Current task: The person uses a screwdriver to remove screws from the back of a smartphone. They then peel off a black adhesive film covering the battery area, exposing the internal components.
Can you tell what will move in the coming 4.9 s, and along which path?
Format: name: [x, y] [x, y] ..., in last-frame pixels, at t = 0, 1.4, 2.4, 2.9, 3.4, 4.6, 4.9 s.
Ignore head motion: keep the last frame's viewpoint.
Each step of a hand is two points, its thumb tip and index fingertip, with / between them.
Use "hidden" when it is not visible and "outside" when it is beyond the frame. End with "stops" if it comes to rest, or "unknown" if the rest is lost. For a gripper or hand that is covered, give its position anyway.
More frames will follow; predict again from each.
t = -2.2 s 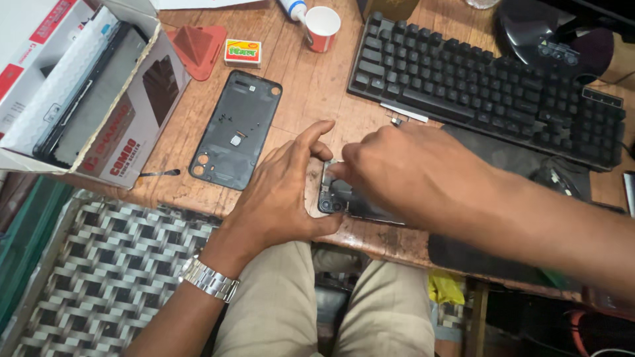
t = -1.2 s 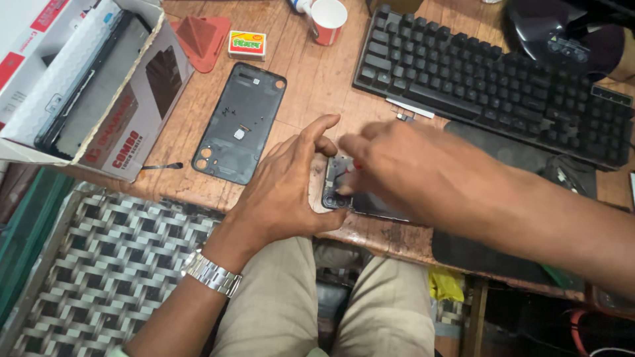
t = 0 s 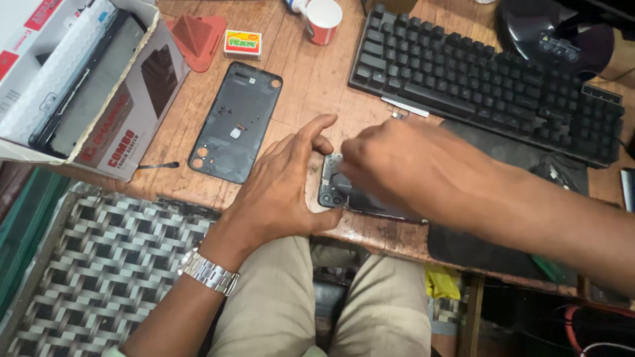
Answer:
red and white precision screwdriver: hidden hidden [358, 162] [364, 162] [370, 162] [402, 218] [397, 219]
opened black smartphone: [363, 198] [362, 200] [365, 198] [359, 198] [373, 188] [375, 172] [372, 173]
right hand: [348, 181]/[369, 174] [354, 181]/[365, 173] [354, 175]/[365, 157] [352, 191]/[357, 172] [376, 174]/[364, 157] [396, 227]/[403, 217] [391, 229]/[398, 217]

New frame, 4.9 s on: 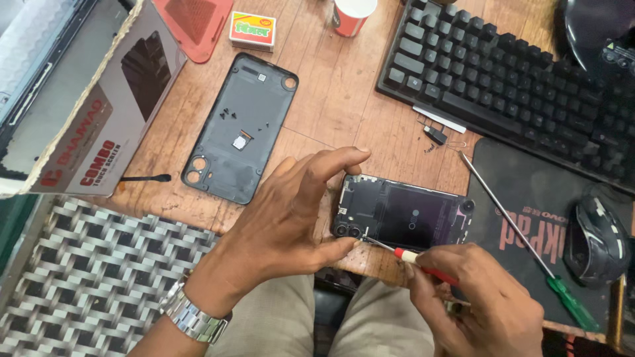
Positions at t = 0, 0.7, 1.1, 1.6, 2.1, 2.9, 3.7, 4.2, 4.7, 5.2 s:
red and white precision screwdriver: [422, 263] [419, 267] [418, 264] [404, 254] [396, 244] hidden hidden hidden hidden hidden
opened black smartphone: [402, 214] [398, 220] [399, 219] [397, 217] [389, 217] [352, 214] stops
left hand: [351, 245]/[356, 147] [349, 250]/[353, 146] [350, 251]/[354, 150] [349, 253]/[352, 148] [347, 254]/[349, 148] [348, 260]/[351, 148] [352, 257]/[352, 147] stops
right hand: [413, 273]/[424, 261] [410, 276]/[422, 262] [412, 273]/[422, 261] [395, 264]/[402, 245] [390, 264]/[398, 242] [375, 262]/[349, 239] [396, 263]/[366, 241] [379, 257]/[377, 234] [387, 250]/[399, 229] [383, 245]/[390, 222]

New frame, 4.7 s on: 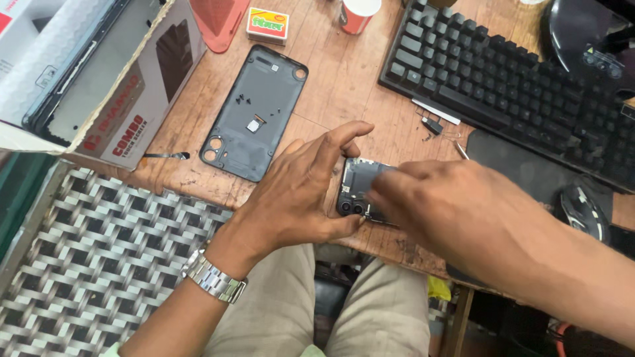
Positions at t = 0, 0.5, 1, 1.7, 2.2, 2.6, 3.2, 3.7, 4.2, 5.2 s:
red and white precision screwdriver: hidden hidden hidden hidden [520, 203] [523, 224] [495, 237] [480, 237] [473, 234] [460, 232]
opened black smartphone: [361, 186] [362, 187] [361, 184] [363, 186] [401, 197] [409, 196] [398, 194] stops
left hand: [361, 228]/[365, 125] [362, 227]/[366, 126] [362, 227]/[366, 124] [356, 221]/[365, 121] [372, 229]/[380, 140] [400, 230]/[401, 163] [384, 227]/[386, 157] stops
right hand: [391, 220]/[401, 203] [387, 214]/[393, 196] [382, 208]/[399, 200] [386, 216]/[371, 194] [509, 210]/[519, 200] [505, 231]/[517, 213] [498, 252]/[501, 230] [491, 252]/[489, 233] [492, 264]/[481, 236] [456, 251]/[476, 243]

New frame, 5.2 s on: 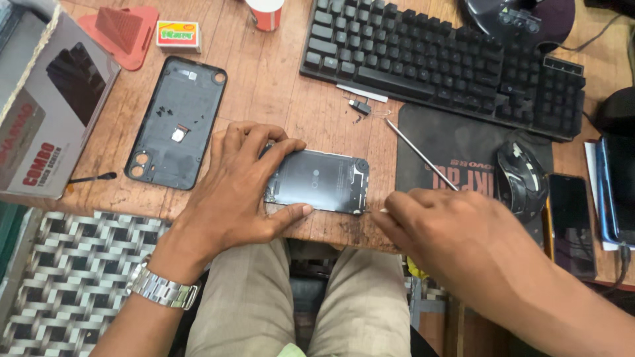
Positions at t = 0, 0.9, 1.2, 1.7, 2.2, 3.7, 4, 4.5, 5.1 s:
opened black smartphone: [314, 180] [316, 180] [315, 178] [316, 178] [314, 180] [311, 181] [311, 179] [305, 175] [304, 169]
left hand: [307, 213]/[298, 145] [309, 213]/[300, 143] [308, 213]/[298, 143] [308, 212]/[298, 144] [306, 213]/[297, 144] [301, 213]/[299, 145] [299, 211]/[299, 144] [293, 205]/[294, 140] [291, 201]/[295, 139]
right hand: [379, 229]/[399, 218] [391, 233]/[396, 219] [396, 237]/[411, 228] [394, 226]/[364, 197] [402, 239]/[382, 222] [394, 231]/[389, 222] [396, 229]/[390, 223] [399, 231]/[385, 215] [387, 227]/[370, 204]

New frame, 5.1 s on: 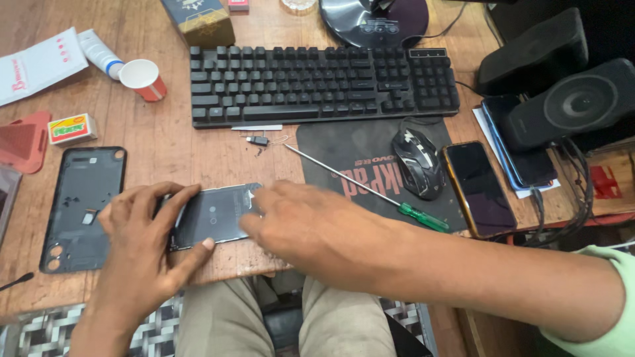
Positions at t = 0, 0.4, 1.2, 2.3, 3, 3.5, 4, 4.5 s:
opened black smartphone: [214, 215] [213, 217] [195, 214] stops
left hand: [211, 249]/[195, 192] [227, 249]/[222, 197] [229, 247]/[239, 227] stops
right hand: [282, 243]/[261, 228] [275, 235]/[284, 222] [272, 231]/[290, 217] [270, 213]/[271, 200] [265, 205]/[285, 197] [247, 214]/[241, 191] [255, 209]/[222, 210] [252, 214]/[237, 215]

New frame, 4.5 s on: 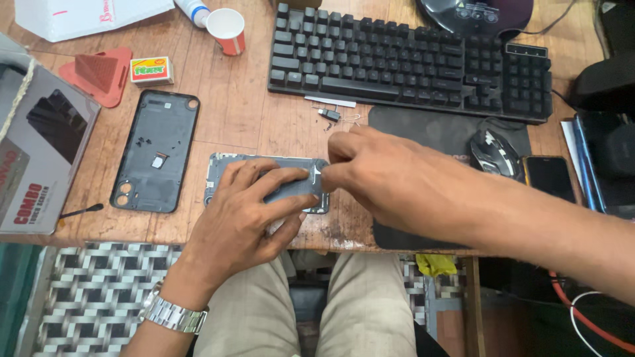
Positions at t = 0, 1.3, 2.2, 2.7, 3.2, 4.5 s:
red and white precision screwdriver: hidden [332, 185] [337, 182] [339, 179] [368, 167] hidden
opened black smartphone: [269, 182] [267, 182] [266, 180] [267, 182] [276, 188] [258, 193]
left hand: [296, 219]/[309, 201] [297, 218]/[311, 202] [296, 217]/[310, 201] [297, 218]/[311, 201] [281, 218]/[274, 186] [228, 178]/[230, 150]
right hand: [338, 192]/[319, 189] [341, 189]/[348, 177] [348, 193]/[346, 184] [350, 190]/[340, 174] [360, 183]/[351, 168] [321, 168]/[321, 159]

